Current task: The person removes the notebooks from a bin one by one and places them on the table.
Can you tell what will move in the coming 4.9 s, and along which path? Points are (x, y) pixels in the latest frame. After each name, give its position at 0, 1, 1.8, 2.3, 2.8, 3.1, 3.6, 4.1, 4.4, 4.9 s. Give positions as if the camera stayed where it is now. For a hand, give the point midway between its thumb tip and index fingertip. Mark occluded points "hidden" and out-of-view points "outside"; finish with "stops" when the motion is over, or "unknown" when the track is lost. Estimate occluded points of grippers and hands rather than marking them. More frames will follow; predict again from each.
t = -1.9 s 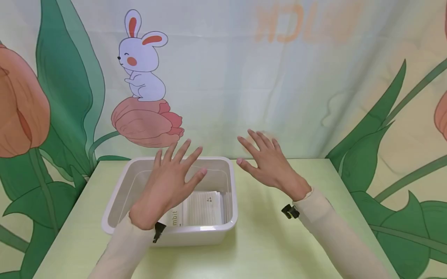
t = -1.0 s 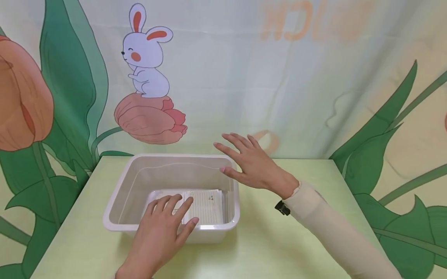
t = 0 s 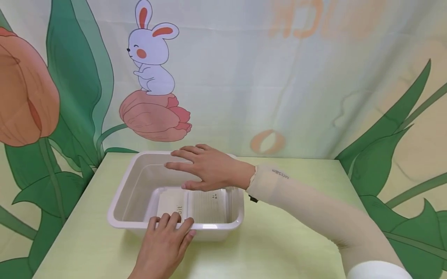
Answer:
cream Gambit notebook: (192, 206) (192, 206) (194, 214) (193, 212) (188, 206) (181, 193) (193, 148) (265, 136) (291, 152) (291, 181)
right hand: (176, 171) (166, 201) (168, 205) (168, 201) (165, 185) (164, 169) (192, 128) (264, 112) (289, 129) (284, 153)

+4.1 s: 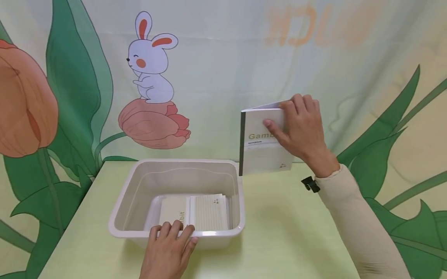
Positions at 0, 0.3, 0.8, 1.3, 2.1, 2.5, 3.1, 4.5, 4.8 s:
cream Gambit notebook: (267, 141) (292, 155) (292, 184) (278, 183) (268, 188) stops
right hand: (263, 117) (287, 133) (283, 156) (268, 155) (256, 158) (256, 160) (239, 153) (166, 200) (165, 208)

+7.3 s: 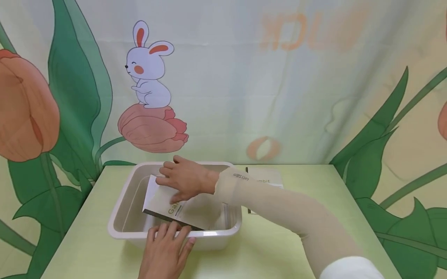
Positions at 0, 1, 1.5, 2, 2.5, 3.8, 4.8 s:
cream Gambit notebook: (186, 203) (233, 145) (285, 151) (314, 181) (309, 183) (299, 185) (299, 185)
right hand: (167, 186) (231, 127) (286, 139) (315, 167) (302, 165) (285, 153) (237, 151)

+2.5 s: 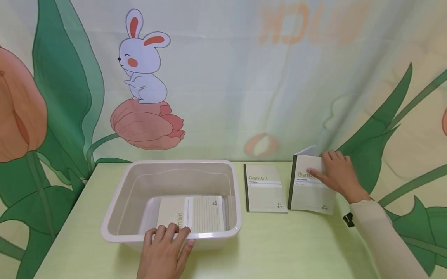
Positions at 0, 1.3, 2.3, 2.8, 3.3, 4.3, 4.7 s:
right hand: (300, 163) (283, 150) (237, 150) (188, 165) (166, 182) (162, 204) (167, 210)

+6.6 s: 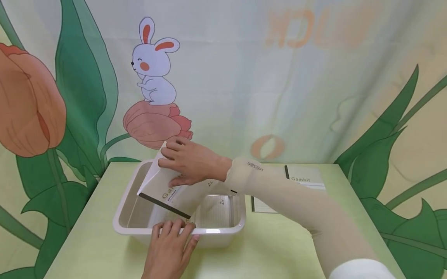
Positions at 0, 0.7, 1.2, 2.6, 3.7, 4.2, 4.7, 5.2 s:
cream Gambit notebook: (182, 186) (220, 145) (278, 151) (276, 228) (274, 234) stops
right hand: (169, 170) (221, 127) (287, 135) (263, 199) (262, 186) (255, 171) (229, 161) (197, 160)

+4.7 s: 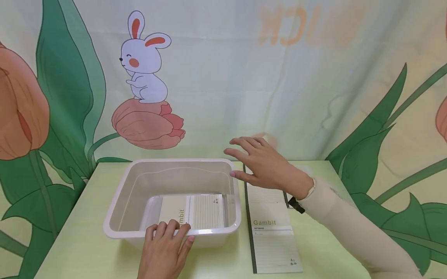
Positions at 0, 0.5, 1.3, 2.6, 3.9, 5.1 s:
cream Gambit notebook: (191, 212) (191, 212) (191, 212) (190, 220) (189, 209) (202, 150)
right hand: (223, 160) (190, 160) (166, 189) (171, 209) (167, 200) (199, 131)

